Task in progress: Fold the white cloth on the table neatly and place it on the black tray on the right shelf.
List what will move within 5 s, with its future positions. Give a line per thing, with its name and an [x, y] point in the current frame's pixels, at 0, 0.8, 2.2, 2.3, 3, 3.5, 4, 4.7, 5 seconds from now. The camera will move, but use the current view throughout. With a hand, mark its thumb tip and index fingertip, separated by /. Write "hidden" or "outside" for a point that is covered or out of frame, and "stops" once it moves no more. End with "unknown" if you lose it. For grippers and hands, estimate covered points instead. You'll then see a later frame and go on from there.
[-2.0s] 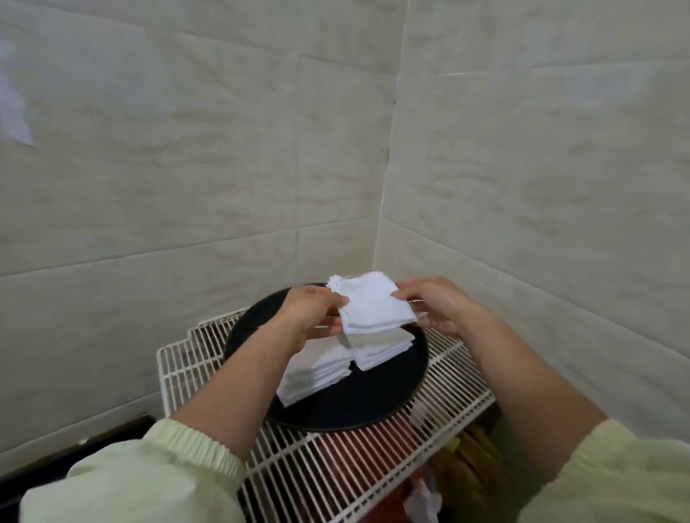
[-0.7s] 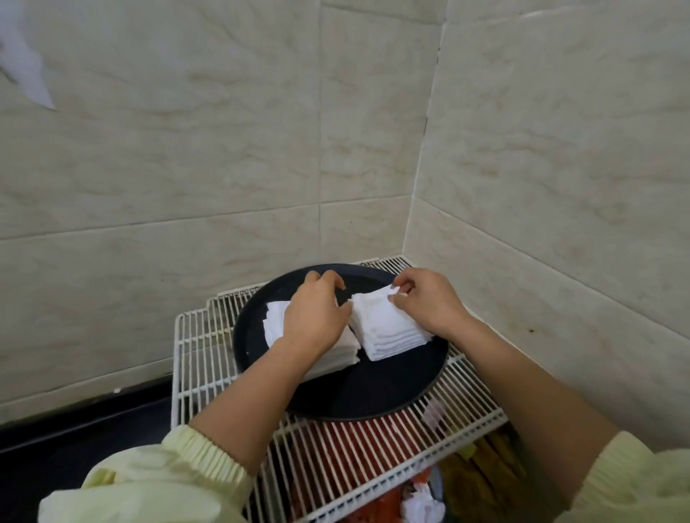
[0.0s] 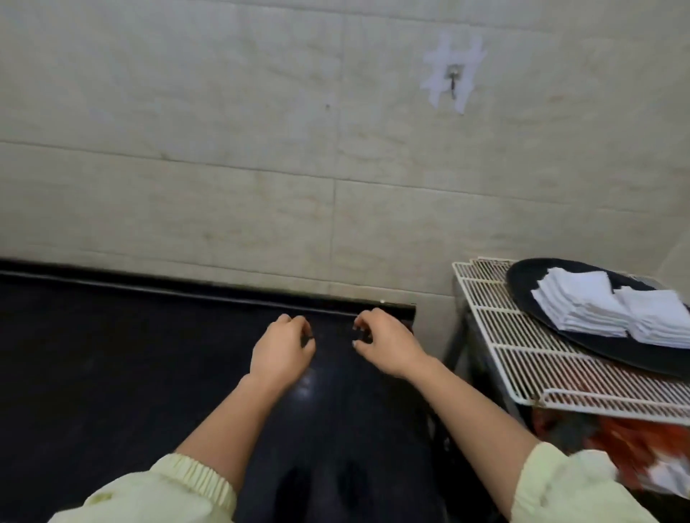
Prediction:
left hand: [313, 333]/[310, 329] outside outside outside outside outside outside outside outside
right hand: [352, 338]/[355, 324] outside outside outside outside outside outside outside outside

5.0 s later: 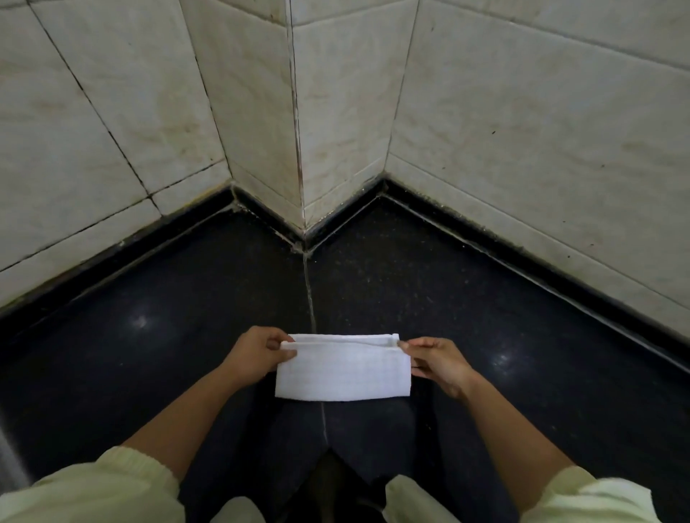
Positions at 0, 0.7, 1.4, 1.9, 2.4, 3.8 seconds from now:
white cloth: [344, 369] [342, 361] [342, 362] [342, 364] [331, 363] [306, 363]
left hand: [293, 352]/[294, 348] [295, 332]/[295, 329] [320, 380]/[304, 375] [308, 383]/[292, 375] [296, 380]/[290, 371] [280, 371]/[280, 379]
right hand: [399, 346]/[397, 348] [397, 346]/[401, 340] [398, 376]/[403, 385] [393, 384]/[406, 387] [380, 358]/[381, 355] [326, 363]/[321, 369]

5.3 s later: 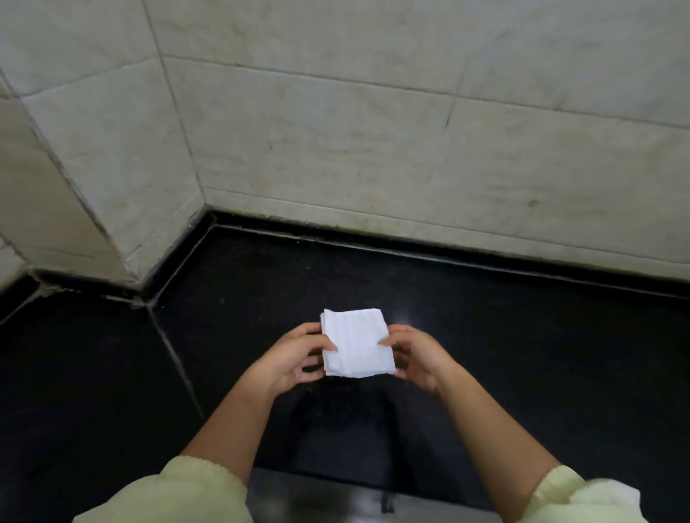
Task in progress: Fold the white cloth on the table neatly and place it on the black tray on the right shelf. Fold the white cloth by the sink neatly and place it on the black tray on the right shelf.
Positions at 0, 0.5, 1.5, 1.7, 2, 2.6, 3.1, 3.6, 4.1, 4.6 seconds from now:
white cloth: [357, 343] [659, 383] outside outside outside outside outside outside outside hidden
left hand: [335, 350]/[336, 326] [607, 376]/[609, 355] outside outside outside outside outside outside outside outside
right hand: [381, 346]/[378, 332] [663, 391]/[655, 372] outside outside outside outside outside outside outside outside

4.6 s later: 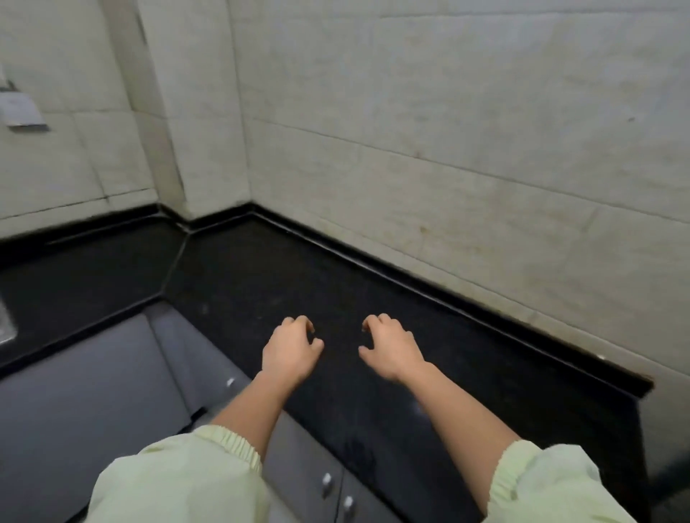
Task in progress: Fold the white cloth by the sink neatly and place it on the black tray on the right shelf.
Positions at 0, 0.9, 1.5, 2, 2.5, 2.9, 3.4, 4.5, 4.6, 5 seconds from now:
white cloth: hidden outside outside outside outside outside outside [141, 259] [165, 250] [225, 225]
left hand: [316, 335]/[311, 327] outside outside outside outside outside outside [106, 218]/[113, 217] [129, 214]/[136, 215] [191, 201]/[196, 200]
right hand: [358, 342]/[364, 322] [3, 315]/[6, 297] outside outside outside outside outside [158, 230]/[159, 230] [184, 225]/[185, 227] [248, 213]/[247, 213]

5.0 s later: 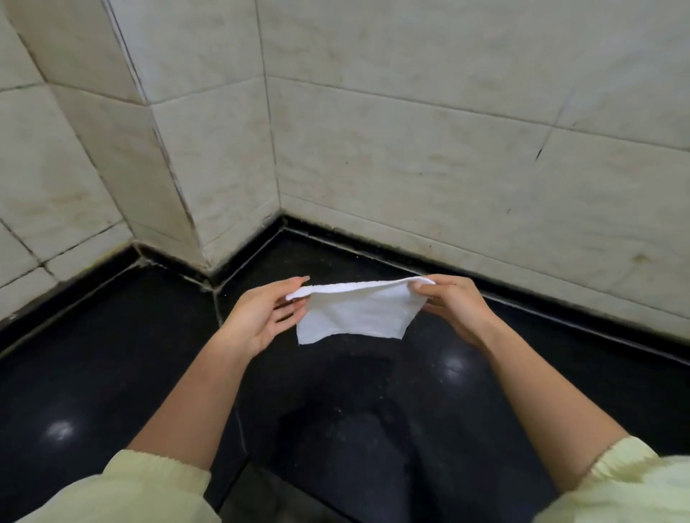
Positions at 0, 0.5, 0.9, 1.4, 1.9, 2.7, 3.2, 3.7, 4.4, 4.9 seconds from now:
white cloth: [358, 308] [364, 382] [368, 401] [366, 400] [365, 394] [365, 392] [363, 395] [362, 393] [335, 391] [334, 384]
left hand: [301, 284]/[309, 280] [316, 383]/[316, 390] [319, 383]/[316, 408] [326, 396]/[320, 397] [320, 379]/[315, 381] [357, 406]/[341, 404] [327, 406]/[312, 398] [326, 405]/[312, 398] [310, 401]/[309, 395] [300, 386]/[302, 407]
right hand: [412, 288]/[405, 286] [415, 389]/[412, 391] [415, 401]/[414, 405] [411, 392]/[409, 393] [410, 372]/[416, 384] [385, 410]/[389, 418] [408, 404]/[423, 400] [408, 395]/[410, 400] [333, 384]/[333, 381] [313, 397]/[311, 397]

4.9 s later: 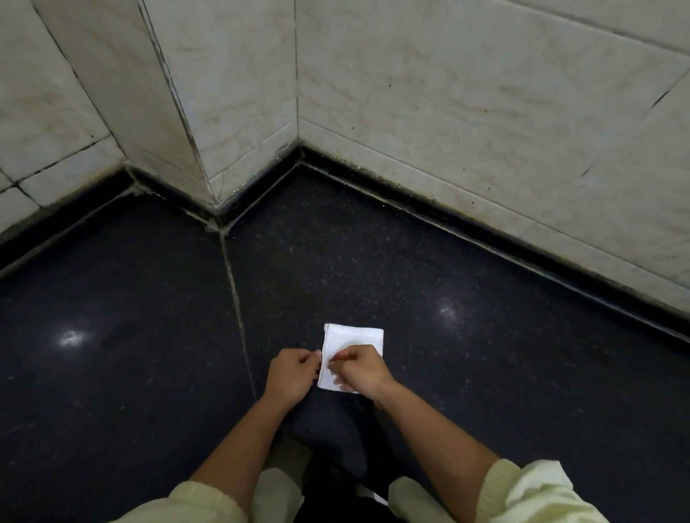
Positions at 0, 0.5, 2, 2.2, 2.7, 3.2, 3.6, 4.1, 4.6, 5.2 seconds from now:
white cloth: [351, 348] [352, 359] outside outside hidden hidden hidden outside outside outside
left hand: [317, 351]/[318, 372] [317, 347]/[318, 358] outside outside outside unknown
right hand: [331, 365]/[329, 365] [391, 354]/[385, 355] outside outside outside unknown

